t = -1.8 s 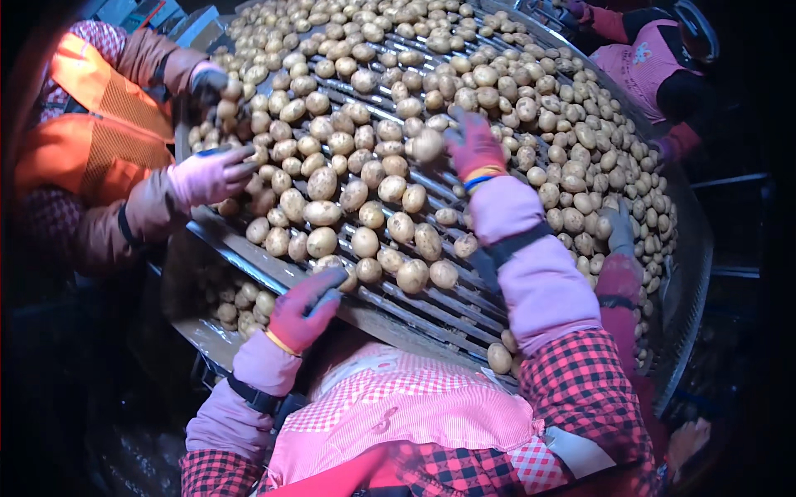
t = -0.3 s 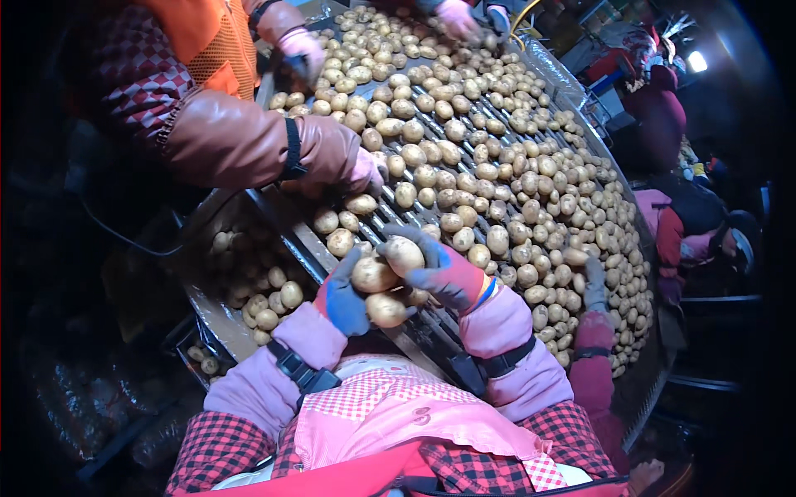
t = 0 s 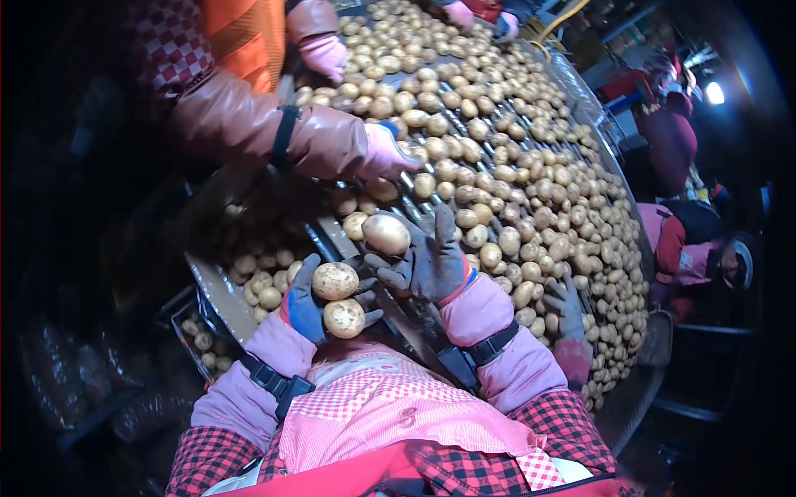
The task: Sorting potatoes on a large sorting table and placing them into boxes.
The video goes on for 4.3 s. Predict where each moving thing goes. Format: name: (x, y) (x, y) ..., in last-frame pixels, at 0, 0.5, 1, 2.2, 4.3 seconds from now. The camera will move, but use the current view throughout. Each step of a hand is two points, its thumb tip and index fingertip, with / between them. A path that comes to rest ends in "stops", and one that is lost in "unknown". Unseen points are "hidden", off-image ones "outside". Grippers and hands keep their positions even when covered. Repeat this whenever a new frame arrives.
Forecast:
pair of speckled potatoes: (340, 299) (259, 329) (199, 347) hidden hidden
pale oval potato: (386, 234) (307, 247) hidden hidden hidden
left hand: (314, 250)/(362, 255) (219, 308)/(255, 289) (195, 348)/(188, 345) (392, 241)/(405, 210) (148, 362)/(142, 333)
right hand: (447, 215)/(385, 207) (327, 227)/(298, 248) (429, 218)/(386, 231) (532, 201)/(548, 182) (270, 290)/(263, 329)

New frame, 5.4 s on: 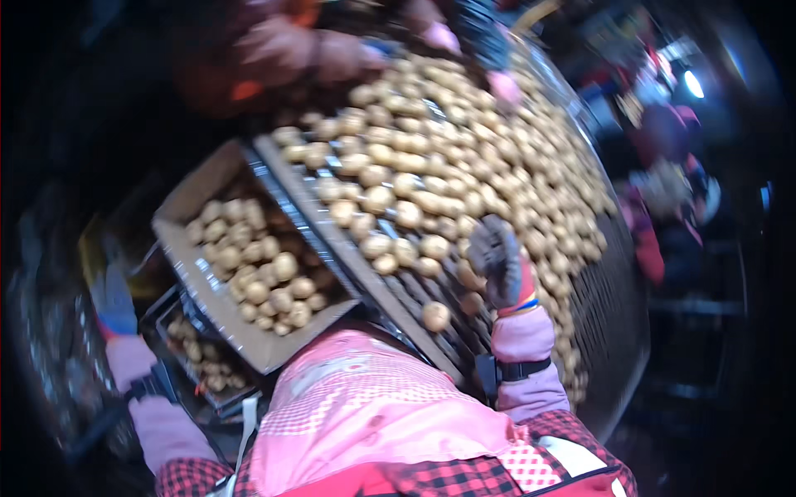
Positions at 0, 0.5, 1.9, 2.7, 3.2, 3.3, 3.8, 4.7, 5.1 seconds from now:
handful of large potatoes: hidden hidden (448, 249) (453, 210) (441, 228) (434, 227) (415, 220) hidden hidden
left hand: (113, 289)/(114, 277) (413, 239)/(410, 229) (451, 208)/(470, 236) (452, 174)/(473, 192) (428, 187)/(458, 198) (412, 184)/(445, 195) (380, 216)/(409, 213) (237, 365)/(215, 355) (213, 339)/(200, 323)
right hand: (502, 245)/(486, 236) (449, 255)/(474, 232) (541, 228)/(554, 227) (552, 180)/(564, 178) (471, 205)/(477, 180) (491, 167)/(504, 151) (428, 224)/(431, 180) (297, 310)/(285, 279) (378, 317)/(372, 280)

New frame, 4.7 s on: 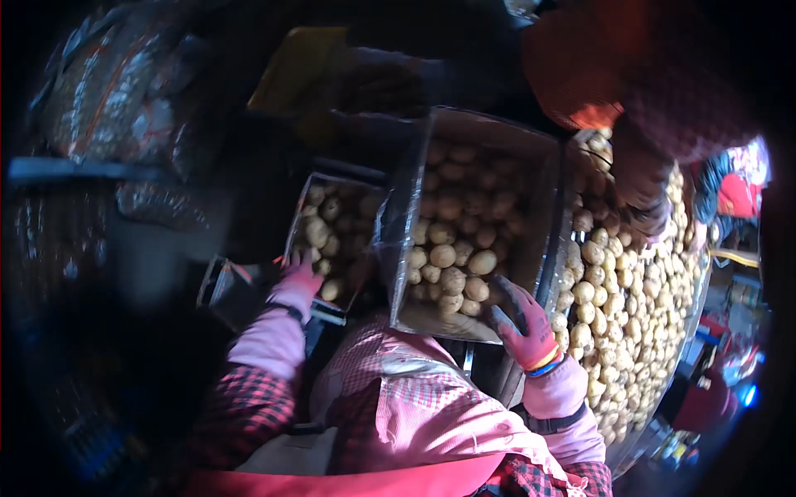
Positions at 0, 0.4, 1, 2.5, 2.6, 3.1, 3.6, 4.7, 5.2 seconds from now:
left hand: (329, 273)/(317, 246) (321, 229)/(322, 206) (545, 303)/(567, 288) (564, 305)/(592, 299) (564, 307)/(592, 301) (559, 313)/(589, 305) (563, 314)/(590, 310) unknown
right hand: (494, 317)/(500, 282) (527, 369)/(543, 339) (590, 321)/(617, 324) (547, 413)/(558, 428) (551, 391)/(570, 398) (491, 451)/(505, 472) (510, 465)/(520, 468) (508, 442)/(522, 440) (509, 440)/(524, 438)

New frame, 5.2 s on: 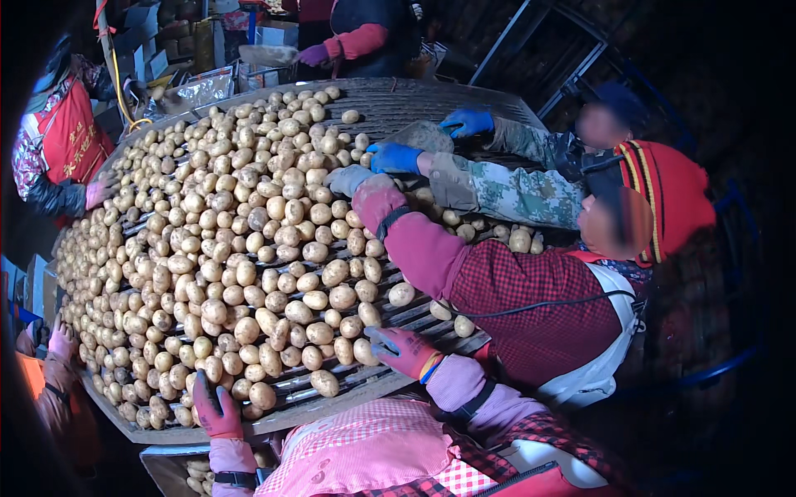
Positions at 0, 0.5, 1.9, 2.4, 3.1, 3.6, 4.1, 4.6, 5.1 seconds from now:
handful of large potatoes: hidden hidden hidden hidden hidden hidden hidden (319, 347) (326, 385)
left hand: (220, 391)/(200, 372) (219, 391)/(200, 372) (215, 392)/(195, 372) (212, 393)/(191, 373) (217, 393)/(192, 372) (215, 395)/(190, 375) (215, 394)/(193, 377) (290, 308)/(322, 299) (330, 355)/(339, 333)
right hand: (374, 356)/(368, 328) (374, 355)/(368, 327) (501, 269)/(549, 252) (412, 314)/(454, 268) (416, 279)/(441, 261) (399, 285)/(404, 262) (400, 257)/(400, 230) (388, 313)/(378, 280) (377, 333)/(369, 301)

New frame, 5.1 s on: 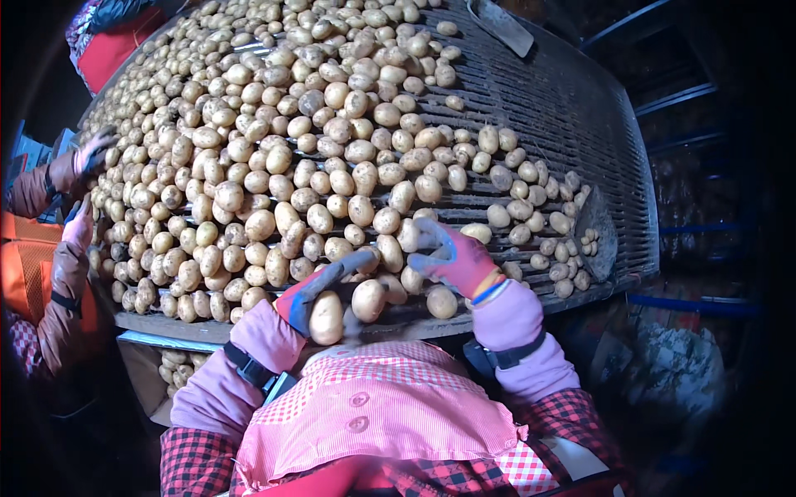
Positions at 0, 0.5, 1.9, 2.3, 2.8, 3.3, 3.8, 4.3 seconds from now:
handful of large potatoes: (327, 317) (292, 276) (279, 311) (188, 411) hidden hidden hidden hidden
small brown potato: hidden hidden (391, 144) (330, 153) hidden hidden hidden hidden
left hand: (344, 285)/(365, 259) (284, 232)/(331, 227) (249, 274)/(289, 251) (165, 406)/(174, 379) (154, 406)/(158, 399) (163, 363)/(149, 355) (361, 265)/(386, 280) (301, 255)/(328, 256)
right hand: (408, 273)/(413, 231) (402, 232)/(391, 209) (384, 165)/(383, 133) (330, 121)/(304, 137) (216, 262)/(224, 262) (522, 266)/(525, 247) (429, 298)/(425, 261) (466, 238)/(476, 213)

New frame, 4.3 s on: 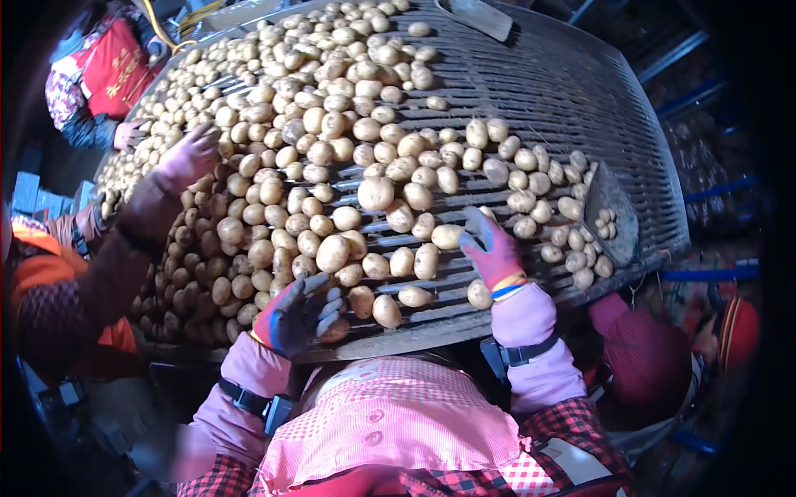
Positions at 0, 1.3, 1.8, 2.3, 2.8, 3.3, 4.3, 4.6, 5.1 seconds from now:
large round potato: (376, 193) (273, 334) (251, 413) outside outside hidden hidden hidden hidden
large oblong potato: hidden (287, 273) (219, 378) hidden hidden hidden hidden hidden hidden
left hand: (295, 278)/(324, 276) (227, 336)/(250, 315) (224, 434)/(226, 407) outside outside (191, 385)/(187, 365) (263, 332)/(232, 305) (281, 329)/(248, 298) (266, 296)/(245, 269)
right hand: (460, 240)/(469, 211) (282, 230)/(273, 265) (189, 355)/(210, 376) (195, 381)/(217, 386) (206, 374)/(228, 371) (290, 332)/(287, 337) (259, 285)/(245, 238) (249, 223)/(243, 181) (453, 263)/(469, 221)

